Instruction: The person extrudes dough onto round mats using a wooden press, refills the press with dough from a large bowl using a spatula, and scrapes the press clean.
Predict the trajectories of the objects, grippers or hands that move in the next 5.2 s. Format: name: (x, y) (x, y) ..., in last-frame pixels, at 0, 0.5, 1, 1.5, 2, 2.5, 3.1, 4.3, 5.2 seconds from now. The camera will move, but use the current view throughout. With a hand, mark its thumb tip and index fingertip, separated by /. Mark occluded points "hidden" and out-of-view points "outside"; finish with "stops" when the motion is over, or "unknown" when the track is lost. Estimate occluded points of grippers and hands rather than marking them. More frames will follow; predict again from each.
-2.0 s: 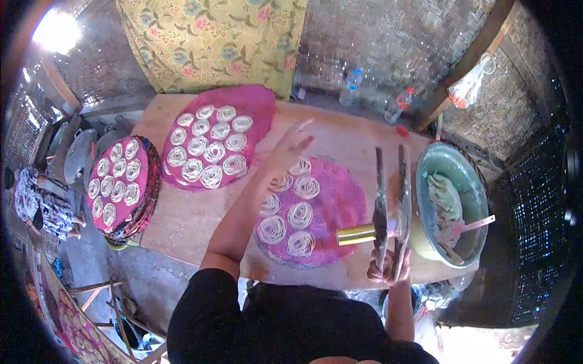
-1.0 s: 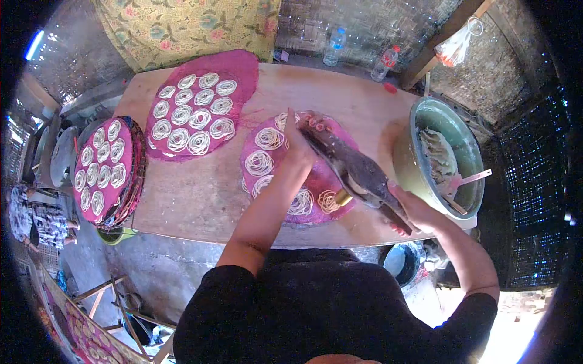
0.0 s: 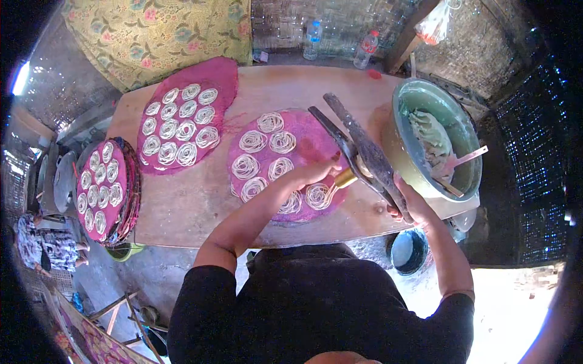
wooden dough press with brass cylinder: (368, 162) (370, 155) (359, 153) (319, 142) (314, 131) (334, 131) (343, 124) (249, 217) (397, 292)
left hand: (338, 155)/(340, 168) (324, 180)/(322, 171) (275, 123)/(291, 105) (249, 99)/(265, 109) (238, 91)/(253, 101) (259, 83)/(277, 93) (323, 130)/(332, 152) (281, 233)/(270, 206) (385, 271)/(373, 265)
right hand: (399, 172)/(385, 197) (396, 168)/(388, 193) (393, 165)/(384, 192) (343, 138)/(355, 171) (341, 133)/(358, 165) (364, 136)/(372, 165) (372, 132)/(378, 160) (306, 229)/(314, 209) (401, 327)/(397, 360)

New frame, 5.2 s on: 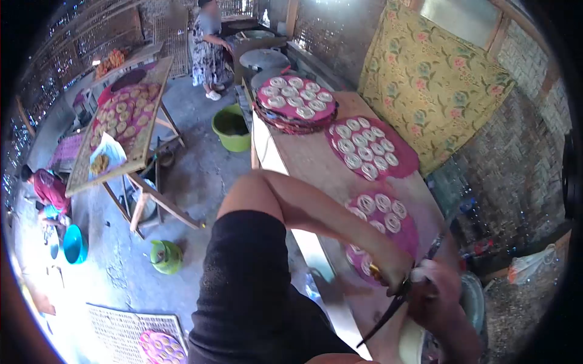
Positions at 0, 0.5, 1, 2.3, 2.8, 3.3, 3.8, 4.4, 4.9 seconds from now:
wooden dough press with brass cylinder: (405, 287) (466, 360) (475, 326) (440, 260) (455, 282) (456, 281) (476, 266) (490, 302) (493, 260)
wooden spatula: hidden hidden hidden (445, 342) (454, 346) (441, 332) (458, 353) hidden (509, 342)
left hand: (390, 296)/(386, 288) (439, 354)/(441, 348) (451, 304)/(453, 299) (465, 227)/(460, 229) (470, 264)/(466, 273) (471, 264)/(468, 273) (493, 252)/(488, 256) (493, 305)/(501, 291) (495, 265)/(498, 259)

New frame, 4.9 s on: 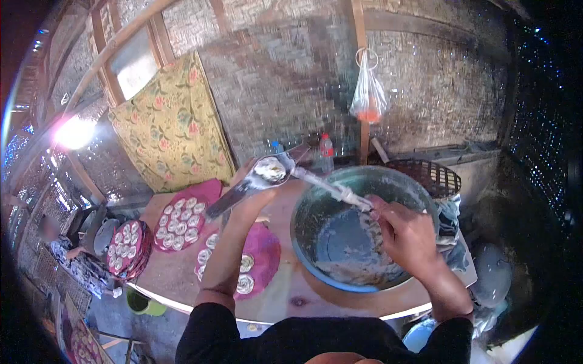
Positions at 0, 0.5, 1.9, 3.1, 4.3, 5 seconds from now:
wooden dough press with brass cylinder: (266, 173) (274, 166) (186, 262) (208, 192) (229, 200) (240, 196)
wooden spatula: (339, 192) (320, 211) (358, 259) stops
left hand: (271, 172)/(273, 163) (283, 168)/(267, 153) (191, 283)/(192, 269) (185, 155)/(197, 152) (209, 182)/(214, 181) (209, 187)/(210, 188)
right hand: (383, 219)/(374, 197) (355, 236)/(350, 222) (183, 277)/(186, 236) (230, 190)/(226, 219) (231, 200)/(242, 214) (252, 197)/(246, 211)

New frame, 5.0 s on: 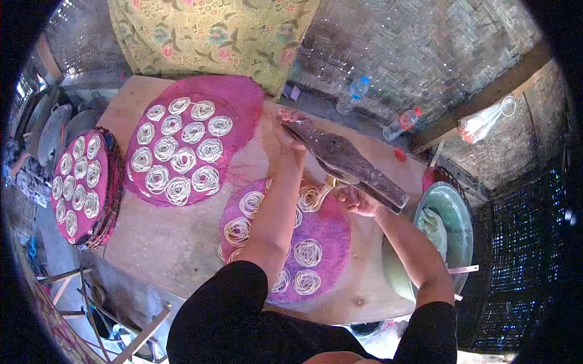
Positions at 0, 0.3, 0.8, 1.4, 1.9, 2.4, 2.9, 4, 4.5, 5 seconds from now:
wooden dough press with brass cylinder: (339, 159) (312, 143) (282, 159) (341, 203) (344, 205) (350, 215) (341, 190) (368, 266) (372, 267) (374, 253)
left hand: (274, 112)/(278, 115) (235, 105)/(244, 107) (187, 83)/(201, 92) (286, 136)/(302, 148) (280, 125)/(299, 138) (296, 139)/(305, 153) (274, 133)/(281, 146) (324, 180)/(338, 203) (336, 182)/(347, 206) (332, 175)/(339, 192)
right hand: (357, 171)/(334, 183) (323, 181)/(315, 187) (330, 180)/(326, 170) (368, 221)/(364, 248) (370, 224)/(367, 248) (404, 228)/(362, 243) (347, 220)/(332, 222) (388, 279)/(382, 303) (390, 285)/(384, 303) (392, 264)/(362, 268)

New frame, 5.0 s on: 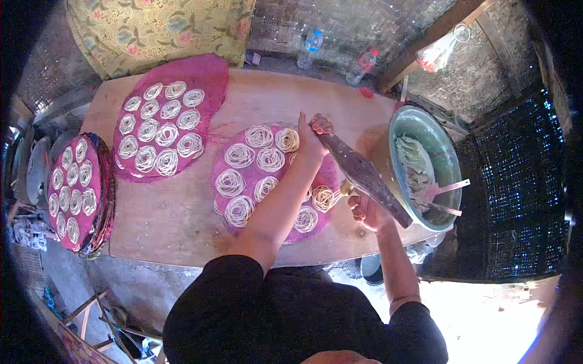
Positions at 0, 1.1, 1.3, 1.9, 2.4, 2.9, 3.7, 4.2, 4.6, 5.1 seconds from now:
wooden dough press with brass cylinder: (359, 173) (293, 167) (272, 249) (298, 270) (286, 269) (360, 181) (406, 171) (406, 169) (415, 133) (477, 170)
wooden spatula: (442, 208) (442, 208) (442, 208) (442, 208) (442, 208) (442, 208) (431, 198) (419, 203) (464, 205) (501, 188)
left hand: (301, 110)/(311, 121) (267, 164)/(275, 133) (284, 280)/(282, 254) (304, 282)/(310, 253) (252, 259)/(249, 229) (310, 222)/(305, 159) (406, 141)/(408, 152) (407, 140)/(408, 151) (430, 111)/(420, 105) (479, 176)/(485, 163)
right hand: (379, 180)/(351, 189) (359, 219)/(365, 176) (326, 252)/(315, 232) (284, 362)/outside (492, 220)/(509, 203) (423, 186)/(426, 174) (446, 205)/(442, 201) (432, 208)/(424, 205) (482, 215)/(476, 206) (514, 197)/(514, 188)

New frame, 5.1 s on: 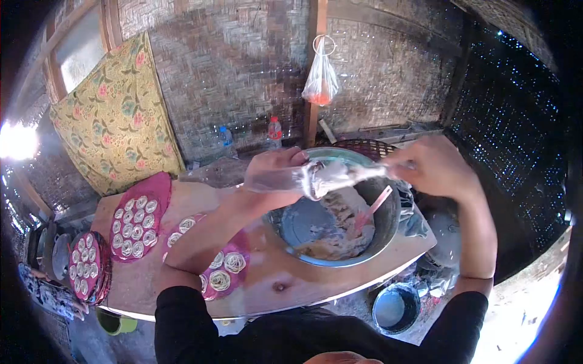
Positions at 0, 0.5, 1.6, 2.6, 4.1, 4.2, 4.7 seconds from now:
wooden dough press with brass cylinder: (296, 179) (267, 145) (210, 134) (175, 265) (238, 230) (241, 230) (232, 216)
wooden spatula: (364, 173) (387, 159) (359, 236) (368, 227) stops
round pink mesh mat: (208, 257) (208, 257) (208, 257) (208, 257) (209, 258) (210, 259) (173, 229)
left hand: (310, 183)/(308, 164) (294, 153)/(291, 139) (229, 140)/(221, 131) (183, 289)/(191, 272) (204, 209)/(203, 207) (204, 211)/(203, 208) (179, 176)/(180, 165)
right hand: (397, 168)/(388, 157) (431, 201)/(433, 179) (358, 232)/(357, 218) (168, 293)/(172, 236) (244, 272)/(220, 256) (247, 272)/(226, 256) (238, 238)/(234, 238)

